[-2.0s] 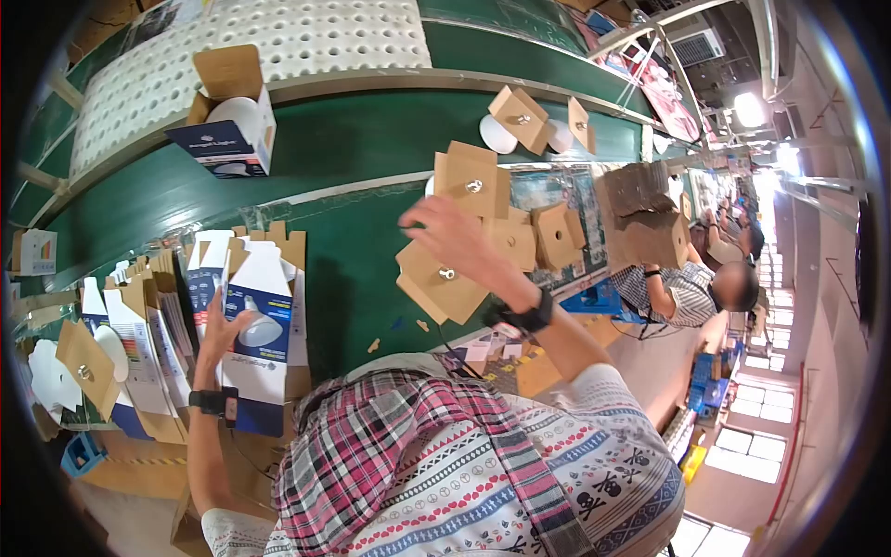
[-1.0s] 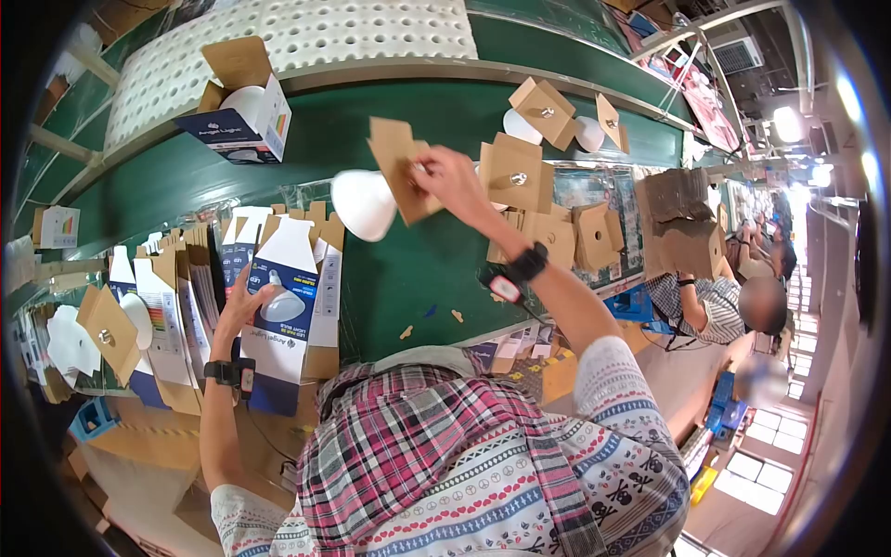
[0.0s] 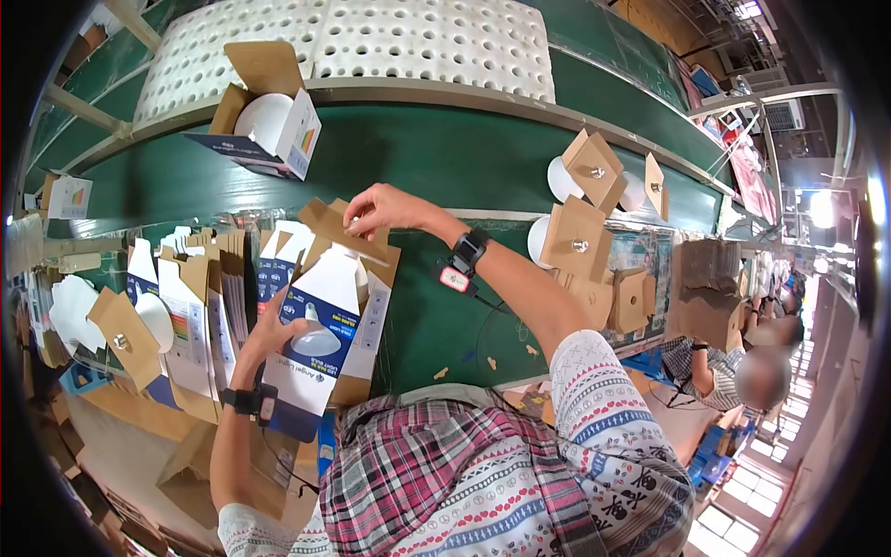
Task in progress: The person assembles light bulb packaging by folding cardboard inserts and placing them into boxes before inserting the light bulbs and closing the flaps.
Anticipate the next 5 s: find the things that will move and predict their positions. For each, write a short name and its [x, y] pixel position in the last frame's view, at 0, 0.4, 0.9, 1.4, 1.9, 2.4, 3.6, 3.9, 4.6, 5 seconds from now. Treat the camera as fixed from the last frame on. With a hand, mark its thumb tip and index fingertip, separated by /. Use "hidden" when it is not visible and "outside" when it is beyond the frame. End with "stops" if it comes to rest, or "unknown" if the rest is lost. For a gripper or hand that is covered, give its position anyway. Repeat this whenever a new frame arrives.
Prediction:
white bulb with cardboard insert: [345, 244] [345, 218] [342, 242] [343, 253] hidden hidden hidden hidden hidden hidden
left hand: [310, 326]/[292, 287] [307, 321]/[293, 288] [301, 319]/[286, 286] [298, 317]/[288, 292] [305, 316]/[288, 288] [324, 324]/[297, 289] [295, 322]/[286, 304] [284, 330]/[274, 311] [283, 305]/[280, 286] [276, 286]/[281, 274]
right hand: [353, 232]/[351, 231] [362, 198]/[371, 205] [345, 219]/[354, 225] [333, 244]/[339, 252] [327, 260]/[322, 274] [336, 263]/[332, 274] [363, 223]/[364, 225] [357, 249]/[357, 240] [329, 280]/[325, 287] [325, 288]/[316, 268]

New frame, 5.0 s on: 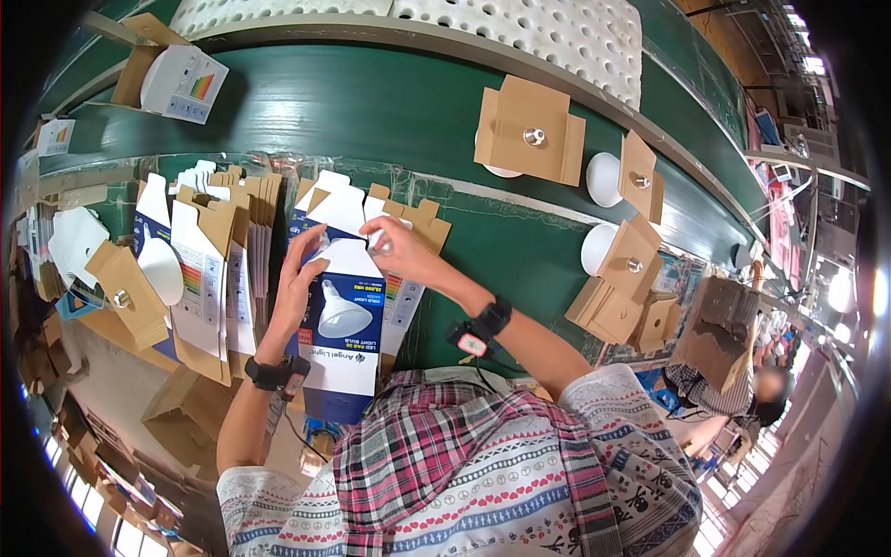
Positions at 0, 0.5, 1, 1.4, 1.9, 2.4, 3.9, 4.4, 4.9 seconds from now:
blue and white light bulb box: [344, 331] [344, 331] [346, 333] [323, 353] [354, 384] [343, 385] [216, 405] [196, 108] [194, 131]
blue and white light bulb box: [317, 220] [317, 220] [317, 220] [317, 220] [317, 220] [317, 220] [317, 220] [317, 220] [341, 284]
white bulb with cardboard insert: hidden hidden hidden hidden [370, 399] [353, 385] hidden hidden [218, 104]
white bulb with cardboard insert: [529, 134] [529, 134] [529, 134] [529, 134] [529, 134] [468, 179] [530, 310] stops
left hand: [319, 253]/[324, 237] [328, 264]/[323, 278] [298, 306]/[288, 286] [251, 362]/[266, 361] [252, 312]/[286, 314] [307, 345]/[276, 306] [196, 202]/[246, 214] [302, 221]/[287, 195] [330, 273]/[292, 233]
right hand: [371, 258]/[362, 232] [353, 308]/[357, 288] [355, 297]/[362, 283] [351, 249]/[361, 263] [469, 119]/[470, 100] [483, 188]/[485, 168] [374, 262]/[361, 231] [372, 63]/[372, 52] [395, 233]/[387, 207]

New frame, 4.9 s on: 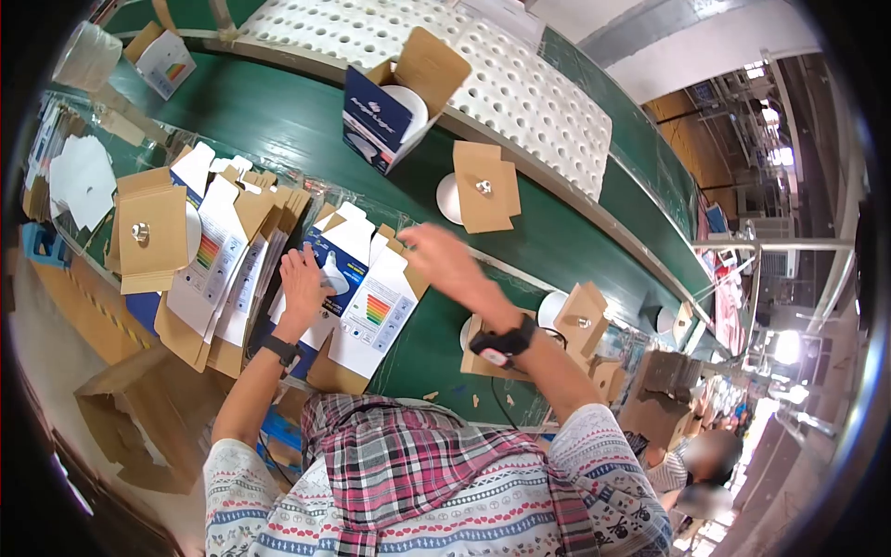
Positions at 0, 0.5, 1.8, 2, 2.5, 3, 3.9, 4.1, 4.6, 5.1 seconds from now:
blue and white light bulb box: [348, 295] [346, 312] [348, 338] [338, 342] [327, 335] [326, 329] [328, 324] [330, 326] [334, 330] [335, 333]
white bulb with cardboard insert: [477, 189] [477, 189] [432, 159] [422, 159] [389, 238] hidden hidden hidden hidden hidden
left hand: [328, 293]/[307, 246] [313, 274]/[306, 266] [343, 328]/[315, 284] [337, 326]/[313, 283] [319, 320]/[303, 276] [324, 317]/[307, 275] [305, 302]/[294, 272] [323, 286]/[308, 246] [328, 271]/[317, 236] [333, 269]/[328, 239]
right hand: [409, 258]/[407, 237] [393, 288]/[401, 269] [429, 164]/[432, 151] [414, 164]/[416, 150] [399, 227]/[390, 225] [351, 270]/[348, 285] [373, 255]/[353, 264] [374, 251]/[358, 261] [402, 264]/[382, 271] [377, 254]/[356, 257]

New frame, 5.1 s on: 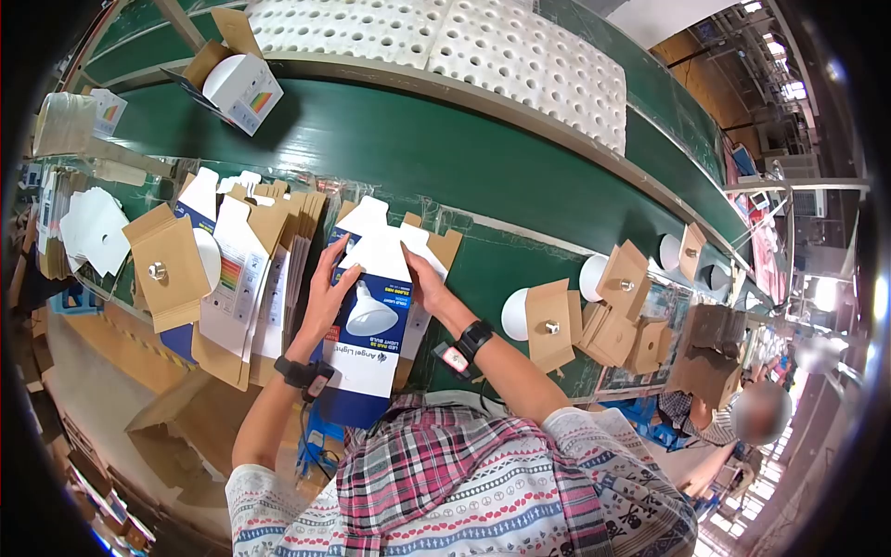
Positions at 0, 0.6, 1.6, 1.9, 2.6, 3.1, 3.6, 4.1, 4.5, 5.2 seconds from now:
blue and white light bulb box: [369, 334] [372, 336] [370, 337] [371, 336] [367, 336] [391, 290] [383, 307] [431, 153] [421, 105] [440, 109]
blue and white light bulb box: [415, 272] [415, 272] [415, 272] [415, 272] [415, 272] [415, 272] [415, 272] [415, 272] [369, 291] [457, 380]
white bulb with cardboard insert: hidden hidden hidden hidden hidden [397, 305] [379, 318] [401, 173] [418, 93] [478, 107]
left hand: [358, 269]/[348, 239] [360, 268]/[343, 241] [357, 262]/[363, 263] [365, 262]/[356, 277] [329, 390]/[321, 384] [335, 215]/[344, 245] [285, 277]/[308, 291] [359, 297]/[327, 261] [353, 289]/[319, 254] [339, 328]/[339, 300]
right hand: [403, 245]/[381, 250] [380, 255]/[371, 256] [386, 287]/[393, 271] [386, 288]/[388, 289] [393, 270]/[395, 282] [447, 254]/[453, 231] [428, 342]/[406, 297] [486, 140]/[475, 133] [450, 149]/[444, 129] [417, 275]/[409, 267]

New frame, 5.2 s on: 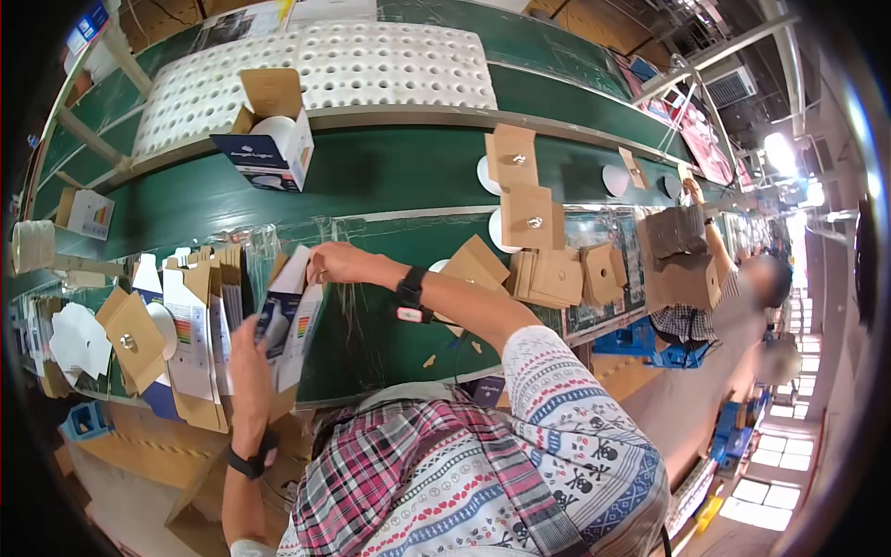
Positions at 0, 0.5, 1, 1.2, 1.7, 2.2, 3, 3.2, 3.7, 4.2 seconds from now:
blue and white light bulb box: [285, 323] [316, 354] [308, 349] [304, 350] [304, 355] [295, 353] [289, 353] [285, 348] stops
white bulb with cardboard insert: [508, 160] [508, 160] [480, 158] [470, 159] [426, 162] [348, 195] [304, 243] [295, 240] [293, 265] hidden
left hand: [259, 340]/[252, 317] [316, 344]/[272, 313] [297, 343]/[271, 312] [292, 342]/[267, 314] [292, 341]/[268, 313] [286, 337]/[268, 314] [279, 339]/[266, 315] [271, 335]/[264, 317] [273, 333]/[264, 314] [267, 324]/[265, 312]
right hand: [321, 281]/[313, 277] [366, 297]/[354, 303] [487, 158]/[483, 150] [480, 157]/[480, 152] [429, 166]/[435, 156] [364, 181]/[367, 180] [307, 220]/[318, 224] [296, 225]/[311, 231] [288, 266]/[296, 272] [294, 294]/[300, 298]

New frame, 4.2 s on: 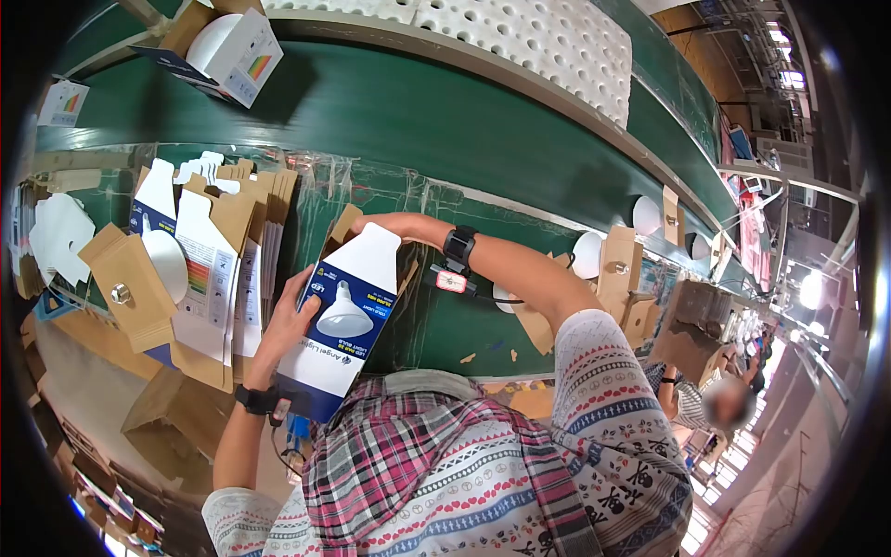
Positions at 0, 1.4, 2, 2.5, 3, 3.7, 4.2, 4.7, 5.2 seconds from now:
blue and white light bulb box: [341, 327] [335, 323] [334, 310] [332, 322] [340, 320] [352, 318] [356, 337] [354, 342] [343, 345]
left hand: [321, 299]/[310, 269] [300, 289]/[309, 273] [300, 280]/[305, 265] [301, 282]/[311, 269] [305, 284]/[313, 264] [350, 226]/[360, 212] [359, 257]/[366, 253] [377, 269]/[355, 281] [334, 307]/[327, 278]
right hand: [353, 255]/[358, 261] [396, 224]/[392, 247] [611, 385]/[611, 373] [437, 289]/[423, 285] [421, 241]/[390, 234] [397, 250]/[389, 249] [403, 275]/[406, 252] [382, 291]/[378, 297] [381, 296]/[374, 295]

